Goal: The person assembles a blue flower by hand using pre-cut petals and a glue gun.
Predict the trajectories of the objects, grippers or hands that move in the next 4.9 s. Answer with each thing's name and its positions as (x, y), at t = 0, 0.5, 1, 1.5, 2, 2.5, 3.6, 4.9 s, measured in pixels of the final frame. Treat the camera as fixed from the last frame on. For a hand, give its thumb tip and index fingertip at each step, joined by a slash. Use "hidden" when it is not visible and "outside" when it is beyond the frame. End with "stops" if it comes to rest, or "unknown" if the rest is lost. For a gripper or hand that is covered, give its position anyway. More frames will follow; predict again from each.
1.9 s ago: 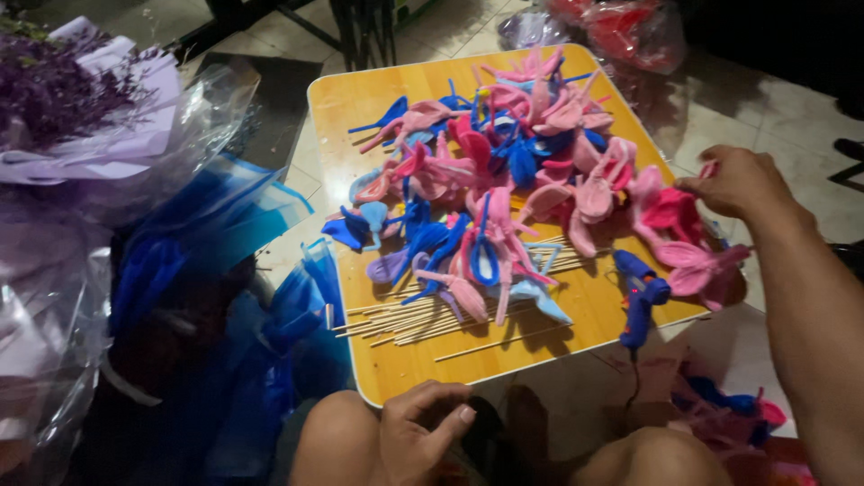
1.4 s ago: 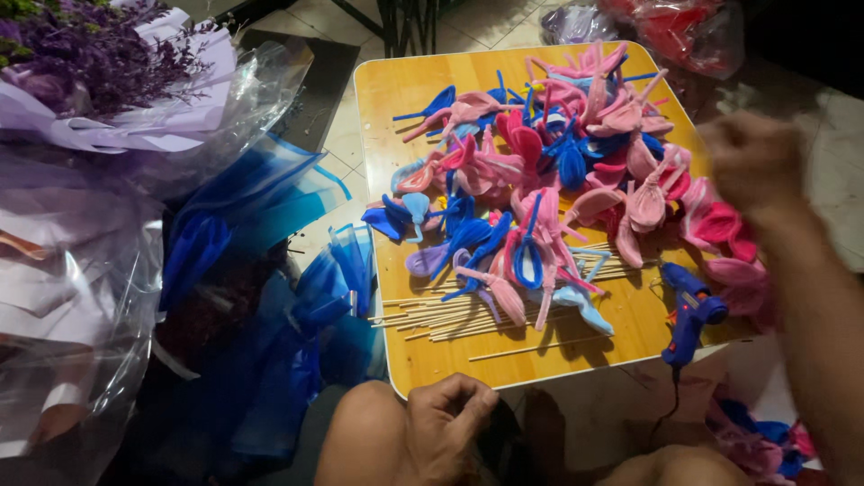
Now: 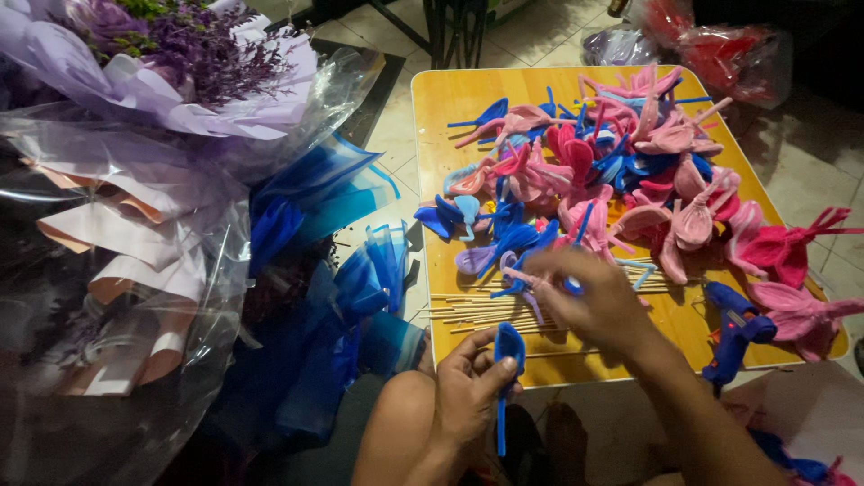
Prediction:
blue pipe-cleaner petal: (491, 113) (491, 113) (491, 113) (491, 113) (491, 113) (491, 113) (573, 124) (514, 408)
blue pipe-cleaner petal: (509, 351) (493, 343) (486, 334) (495, 334) (494, 333) (496, 330) (580, 378) (500, 348)
blue pipe-cleaner petal: hidden (499, 219) (579, 277) (624, 422) stops
blue pipe-cleaner petal: hidden hidden (566, 288) (604, 394) stops
blue pipe-cleaner petal: hidden hidden (463, 217) (463, 217) (463, 214) (518, 225) hidden hidden
left hand: (515, 359)/(506, 333) (497, 351)/(491, 335) (491, 346)/(479, 322) (491, 353)/(477, 318) (493, 350)/(487, 334) (487, 347)/(483, 333) (597, 415)/(596, 396) (537, 411)/(537, 401)
right hand: (540, 286)/(525, 272) (515, 240)/(518, 218) (575, 292)/(568, 284) (537, 291)/(521, 277) (500, 245)/(477, 227) (519, 256)/(524, 253) (563, 137)/(574, 127) outside/(580, 454)

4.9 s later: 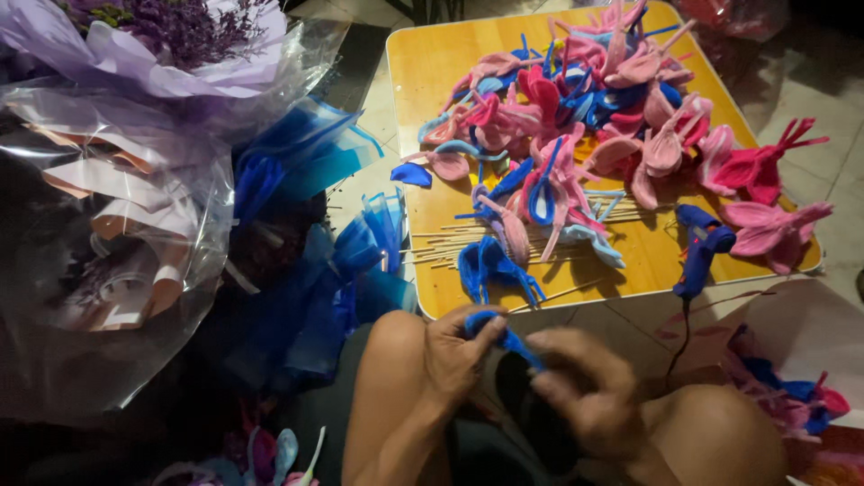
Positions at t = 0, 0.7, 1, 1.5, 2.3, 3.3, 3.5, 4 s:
blue glue gun: (702, 246) (702, 246) (702, 246) (702, 246) (702, 246) (702, 246) (702, 246) (752, 227)
blue pipe-cleaner petal: (491, 328) (489, 328) (491, 327) (506, 341) (496, 323) stops
left hand: (502, 319)/(503, 311) (482, 308)/(474, 346) (496, 319)/(499, 318) (495, 328)/(512, 323) (497, 324)/(498, 325) (495, 324)/(490, 323) (491, 320)/(490, 320) (490, 315)/(493, 320)
right hand: (538, 378)/(536, 346) (502, 348)/(501, 385) (503, 345)/(501, 385) (518, 353)/(500, 360) (559, 317)/(560, 307) (552, 331)/(546, 322) (718, 262)/(734, 269) (716, 239)/(722, 248)

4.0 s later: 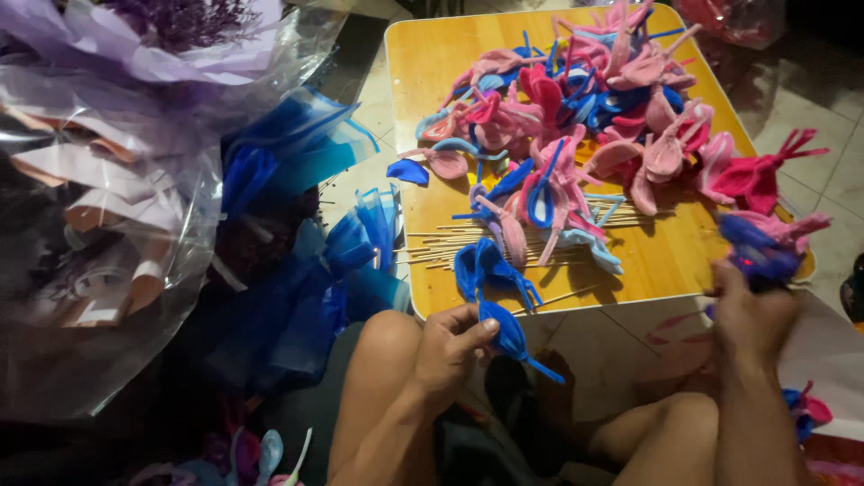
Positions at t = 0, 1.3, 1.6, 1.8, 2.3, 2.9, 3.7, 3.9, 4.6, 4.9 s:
blue glue gun: (756, 252) (598, 350) (595, 353) (595, 354) (725, 281) (691, 251) stops
blue pipe-cleaner petal: (504, 331) (492, 318) (486, 315) (485, 314) (479, 312) (482, 306) (477, 307) (479, 307) (490, 315) (496, 319)
blue pipe-cleaner petal: hidden hidden hidden hidden hidden hidden (499, 243) (541, 240) (556, 306) (537, 309)
left hand: (497, 323)/(499, 328) (486, 313)/(487, 318) (479, 307)/(481, 314) (476, 305)/(480, 312) (470, 301)/(469, 313) (482, 312)/(480, 311) (482, 312)/(478, 320) (477, 309)/(479, 316) (501, 325)/(496, 328) (506, 328)/(501, 328)
right hand: (720, 262)/(724, 271) (584, 365)/(597, 348) (578, 367)/(591, 364) (580, 370)/(594, 356) (696, 280)/(690, 284) (658, 264)/(680, 280) (504, 269)/(497, 259) (529, 267)/(540, 256) (554, 320)/(548, 316) (537, 325)/(534, 323)

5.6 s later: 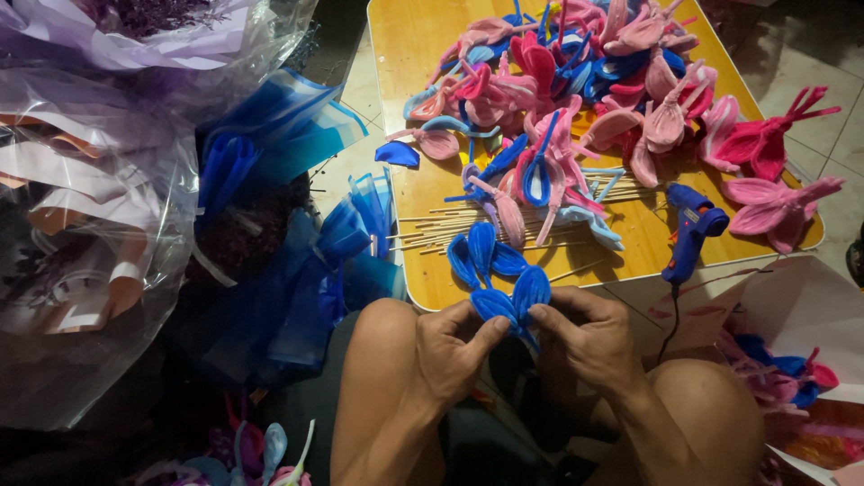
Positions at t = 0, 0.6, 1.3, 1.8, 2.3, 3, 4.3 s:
blue pipe-cleaner petal: (494, 308) (496, 308) (497, 303) (499, 302) (499, 303) (493, 290) (485, 290)
right hand: (533, 310)/(533, 299) (532, 312)/(528, 304) (541, 308)/(538, 301) (545, 311)/(543, 301) (540, 311)/(538, 306) (527, 322)/(519, 311) (518, 322)/(513, 301)

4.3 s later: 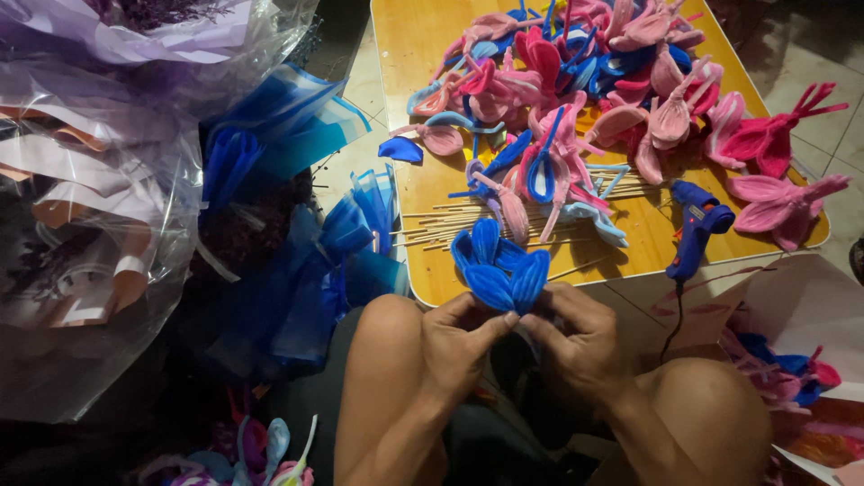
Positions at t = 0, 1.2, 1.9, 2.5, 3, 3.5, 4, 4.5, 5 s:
blue glue gun: (698, 225) (698, 225) (672, 314) (594, 330) (593, 329) (599, 327) (731, 245) (702, 220) (695, 227)
blue pipe-cleaner petal: (490, 286) (500, 304) (486, 294) (486, 295) (484, 296) (481, 293) (483, 294) (485, 298) (488, 300)
blue pipe-cleaner petal: (531, 278) (492, 340) (481, 331) (485, 333) (483, 332) (480, 329) (481, 335) stops
left hand: (515, 316)/(508, 304) (493, 307)/(490, 307) (484, 303)/(487, 297) (490, 306)/(492, 294) (486, 306)/(489, 294) (482, 304)/(487, 289) (483, 306)/(490, 290) (484, 308)/(492, 293) (486, 313)/(497, 294)
right hand: (522, 318)/(518, 298) (677, 232)/(743, 217) (656, 329)/(660, 304) (581, 349)/(590, 330) (579, 349)/(587, 339) (589, 349)/(601, 338) (699, 247)/(710, 259) (667, 229)/(692, 245) (563, 333)/(551, 306)

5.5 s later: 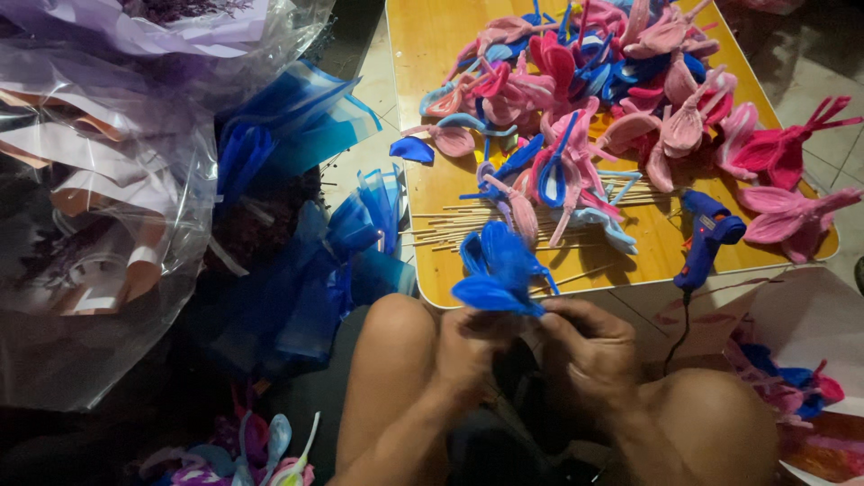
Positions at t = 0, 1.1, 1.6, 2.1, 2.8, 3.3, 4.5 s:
blue pipe-cleaner petal: (506, 267) (482, 276) (455, 276) (469, 273) (467, 277) (480, 272) (508, 285)
blue pipe-cleaner petal: (495, 235) (495, 235) (495, 235) (514, 228) (560, 224) (520, 285) (552, 294)
blue pipe-cleaner petal: (486, 294) (462, 308) (439, 301) (454, 303) (455, 302) (465, 301) (496, 328)
left hand: (512, 333)/(512, 328) (458, 315)/(457, 250) (404, 272)/(434, 244) (429, 275)/(446, 248) (433, 271)/(450, 247) (491, 319)/(457, 244) (522, 332)/(511, 325)
right hand: (544, 319)/(543, 309) (525, 326)/(530, 318) (519, 276)/(521, 263) (513, 249)/(530, 219) (561, 234)/(559, 231) (516, 308)/(518, 297) (544, 318)/(547, 307)

